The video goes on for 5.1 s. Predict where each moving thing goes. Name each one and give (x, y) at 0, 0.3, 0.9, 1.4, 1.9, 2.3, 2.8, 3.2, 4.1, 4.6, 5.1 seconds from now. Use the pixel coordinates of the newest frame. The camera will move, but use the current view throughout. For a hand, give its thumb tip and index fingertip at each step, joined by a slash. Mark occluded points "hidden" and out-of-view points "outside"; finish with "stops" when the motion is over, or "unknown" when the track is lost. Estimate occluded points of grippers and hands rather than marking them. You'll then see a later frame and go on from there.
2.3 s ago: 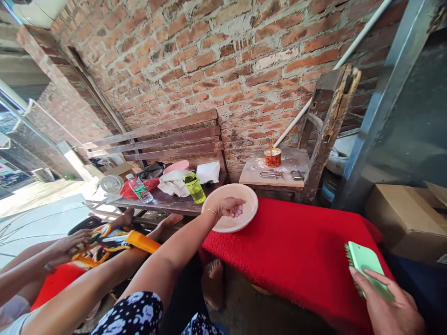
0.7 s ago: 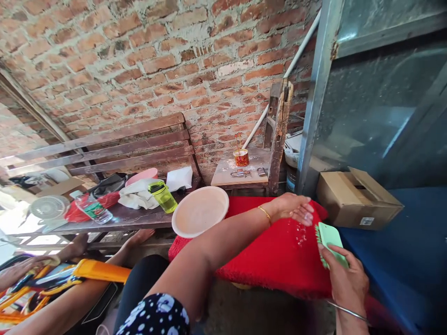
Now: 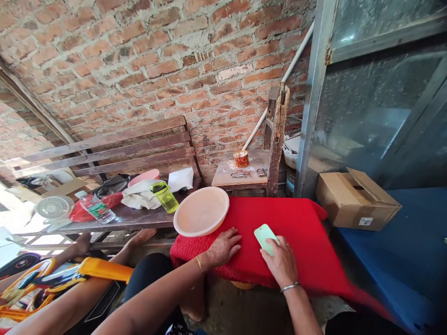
light green scrub brush: (266, 238) (311, 240) (314, 241) (291, 240) (244, 236) (300, 229) (301, 220) (240, 222) (260, 211) (249, 209) (291, 203)
left hand: (238, 247)/(242, 238) (218, 258)/(224, 244) (219, 259)/(224, 244) (219, 259)/(225, 245) (220, 260)/(226, 245) stops
right hand: (267, 247)/(267, 240) (301, 242)/(308, 239) (304, 244)/(313, 242) (287, 248)/(291, 244) (243, 244)/(244, 238) (291, 232)/(300, 232) (293, 225)/(302, 224) (238, 228)/(240, 224) (258, 218)/(262, 216) (247, 214)/(251, 212) (277, 206)/(286, 207)

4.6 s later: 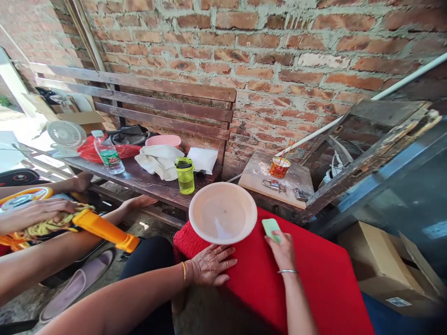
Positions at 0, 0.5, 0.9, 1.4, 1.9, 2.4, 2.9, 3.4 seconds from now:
light green scrub brush: (272, 230) (326, 248) (271, 219) (273, 238) (278, 265) (295, 268) (357, 300) (300, 282)
right hand: (269, 236)/(273, 234) (308, 242)/(314, 246) (268, 226)/(271, 224) unknown

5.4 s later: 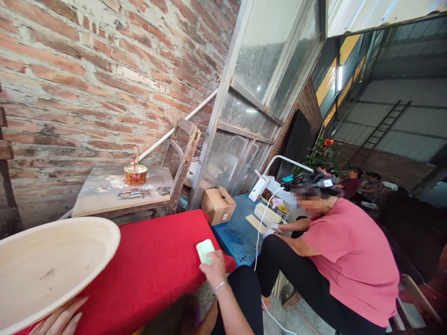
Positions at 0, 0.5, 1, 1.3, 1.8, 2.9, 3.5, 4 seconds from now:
light green scrub brush: (205, 251) (134, 291) (181, 256) (94, 309) (213, 243) (179, 243) (150, 248) (219, 232)
right hand: (203, 268)/(204, 258) (134, 317)/(137, 295) (168, 273)/(173, 266) (92, 329)/(92, 317) (208, 248)/(213, 249) (174, 256)/(179, 248) (146, 261)/(150, 253) (212, 239)/(217, 237)

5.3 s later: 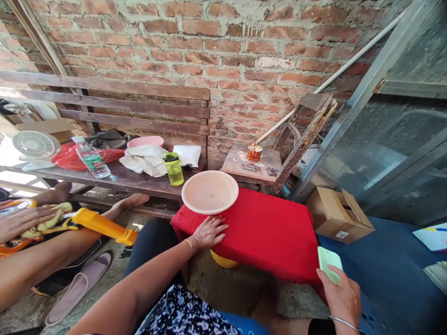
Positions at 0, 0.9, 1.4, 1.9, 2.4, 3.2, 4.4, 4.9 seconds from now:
light green scrub brush: (330, 263) (295, 237) (329, 247) (282, 226) (284, 220) (308, 220) (241, 193) (288, 200)
right hand: (318, 265)/(323, 265) (291, 244)/(294, 240) (316, 247)/(319, 248) (279, 233)/(280, 230) (279, 226)/(282, 224) (300, 221)/(303, 222) (237, 203)/(240, 197) (284, 205)/(286, 203)

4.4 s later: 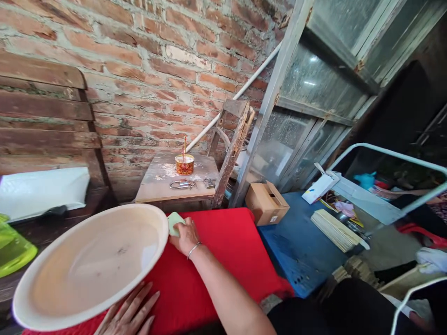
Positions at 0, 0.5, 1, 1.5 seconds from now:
light green scrub brush: (175, 223) (232, 208) (257, 224) (208, 243)
right hand: (171, 240)/(175, 229) (229, 216)/(230, 212) (254, 228)/(257, 227) (209, 256)/(208, 248)

